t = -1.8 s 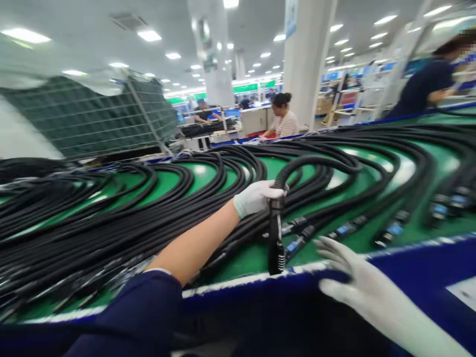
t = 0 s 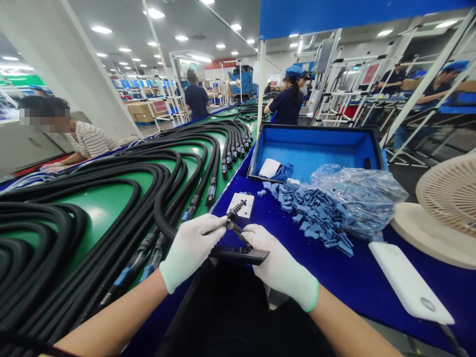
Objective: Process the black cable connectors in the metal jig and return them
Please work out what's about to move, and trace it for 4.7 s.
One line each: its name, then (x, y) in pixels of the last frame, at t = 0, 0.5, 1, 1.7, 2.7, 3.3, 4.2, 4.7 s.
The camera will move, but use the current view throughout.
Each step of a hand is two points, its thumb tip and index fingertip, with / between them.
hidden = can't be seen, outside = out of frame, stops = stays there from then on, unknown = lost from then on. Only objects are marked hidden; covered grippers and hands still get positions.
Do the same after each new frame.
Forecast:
black corrugated cable with connector: (168, 229) (173, 225) (175, 226) (180, 239) (182, 180) (181, 176) (180, 171) (171, 217)
yellow-handled cutting pliers: (242, 236) (250, 235) (256, 234) (285, 244) stops
small blue plastic clip: hidden hidden hidden hidden hidden (262, 190) (185, 208) (165, 259)
left hand: (225, 228)/(230, 222) (241, 215)/(243, 209) (246, 211)/(247, 208) (253, 241)/(260, 243) (212, 198)/(208, 187) unknown

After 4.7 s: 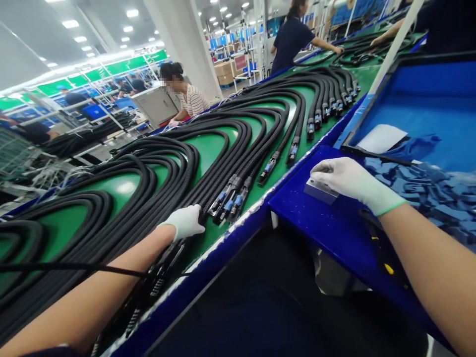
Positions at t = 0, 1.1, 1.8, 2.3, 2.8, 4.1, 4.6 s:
black corrugated cable with connector: (198, 206) (240, 178) (271, 179) (280, 181) (274, 176) (288, 194) (322, 178)
yellow-handled cutting pliers: (381, 248) (381, 248) (342, 216) (340, 215) (337, 218) (384, 236) (384, 236)
left hand: (202, 228)/(202, 214) (263, 214)/(275, 208) (328, 191)/(323, 184) (329, 195)/(325, 188) (350, 188)/(342, 179) (351, 229)/(368, 231) unknown
right hand: (312, 177)/(312, 178) (293, 242)/(278, 227) (368, 243)/(357, 237) (355, 242)/(336, 225) (349, 237)/(342, 226) (356, 247)/(360, 206) (365, 239)/(373, 217)

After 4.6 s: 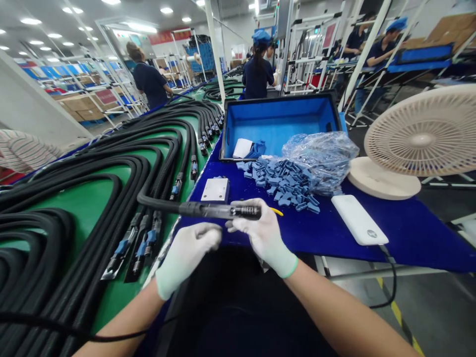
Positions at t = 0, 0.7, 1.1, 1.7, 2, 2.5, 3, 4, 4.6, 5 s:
black corrugated cable with connector: (175, 207) (176, 140) (191, 143) (179, 148) (111, 195) (125, 240) hidden hidden hidden hidden
black corrugated cable with connector: hidden hidden hidden hidden hidden (50, 318) (46, 231) (129, 227) (135, 223) (144, 220)
yellow-handled cutting pliers: (276, 212) (276, 212) (276, 212) (276, 212) (276, 212) (276, 212) (276, 212) (211, 220) (219, 222) (227, 221)
small blue plastic clip: hidden (250, 183) (222, 180) (199, 181) (114, 239) (113, 301) hidden hidden hidden hidden
right hand: (229, 231)/(232, 212) (251, 186)/(247, 179) (224, 186)/(219, 184) (199, 186)/(211, 189) (207, 190)/(209, 190) (188, 213)/(188, 212) (152, 298)/(144, 281) (221, 233)/(206, 240) (221, 231)/(222, 228) (228, 231)/(225, 228)

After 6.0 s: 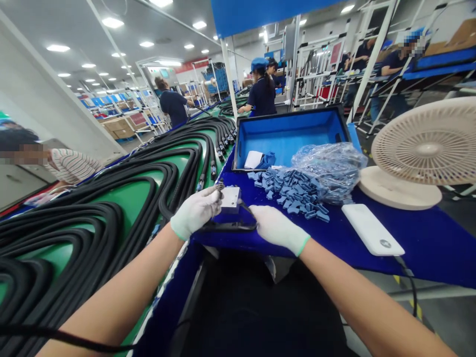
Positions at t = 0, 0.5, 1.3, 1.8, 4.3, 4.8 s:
black corrugated cable with connector: (167, 213) (176, 218) (192, 205) hidden hidden hidden
black corrugated cable with connector: hidden hidden hidden hidden (99, 240) (153, 243)
yellow-handled cutting pliers: (251, 214) (267, 221) stops
left hand: (220, 196)/(224, 191) (235, 219)/(242, 213) (223, 232)/(225, 235) unknown
right hand: (254, 225)/(249, 219) (241, 229)/(240, 207) (239, 232)/(237, 215) (268, 195)/(267, 193) (156, 300)/(150, 259) (230, 248)/(229, 237)

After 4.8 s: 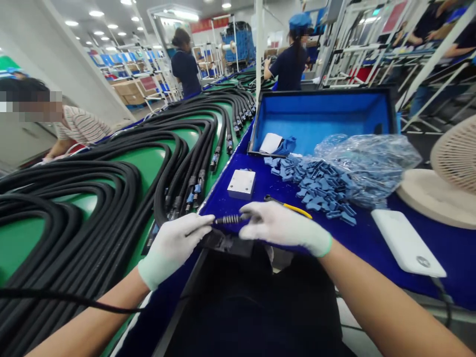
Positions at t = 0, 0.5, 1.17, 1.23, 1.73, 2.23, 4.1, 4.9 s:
black corrugated cable with connector: (161, 218) (175, 195) (182, 196) (181, 194) (187, 192) (189, 188) hidden (218, 132)
yellow-handled cutting pliers: (290, 208) (259, 206) (254, 210) (256, 211) (256, 209) hidden (280, 214) (280, 214)
small blue plastic clip: hidden hidden hidden hidden hidden hidden (284, 170) (230, 168)
left hand: (208, 228)/(215, 218) (231, 193)/(232, 188) (244, 187)/(245, 174) (247, 184)/(250, 175) (252, 183)/(253, 177) (252, 183)/(250, 173) unknown
right hand: (246, 236)/(244, 223) (267, 220)/(256, 216) (253, 219)/(251, 220) (254, 219)/(253, 218) (254, 214)/(254, 213) (265, 225)/(264, 202) (282, 173)/(286, 170) (230, 174)/(238, 178)

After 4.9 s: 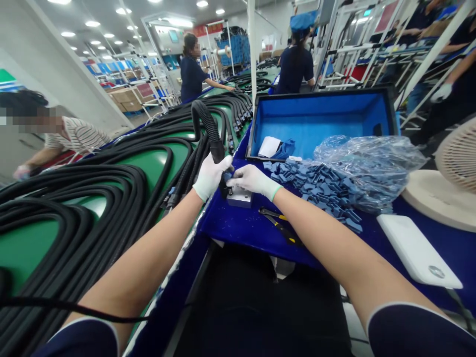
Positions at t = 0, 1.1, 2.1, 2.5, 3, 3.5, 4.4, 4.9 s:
black corrugated cable with connector: hidden (94, 214) (162, 220) (167, 215) (169, 212) (174, 210) (174, 229) (203, 205)
yellow-handled cutting pliers: (278, 222) (278, 222) (247, 224) (250, 226) (256, 225) (277, 213) (326, 228) (326, 228)
left hand: (230, 156)/(225, 157) (119, 224)/(118, 219) (225, 207)/(226, 202) (231, 208)/(231, 197) (245, 197)/(247, 189) (246, 195)/(241, 181) (253, 233)/(264, 200) (248, 234)/(246, 231)
right hand: (228, 183)/(237, 186) (179, 288)/(168, 250) (255, 239)/(237, 242) (248, 239)/(245, 236) (255, 233)/(250, 227) (279, 227)/(271, 215) (259, 243)/(256, 212) (265, 231)/(268, 212)

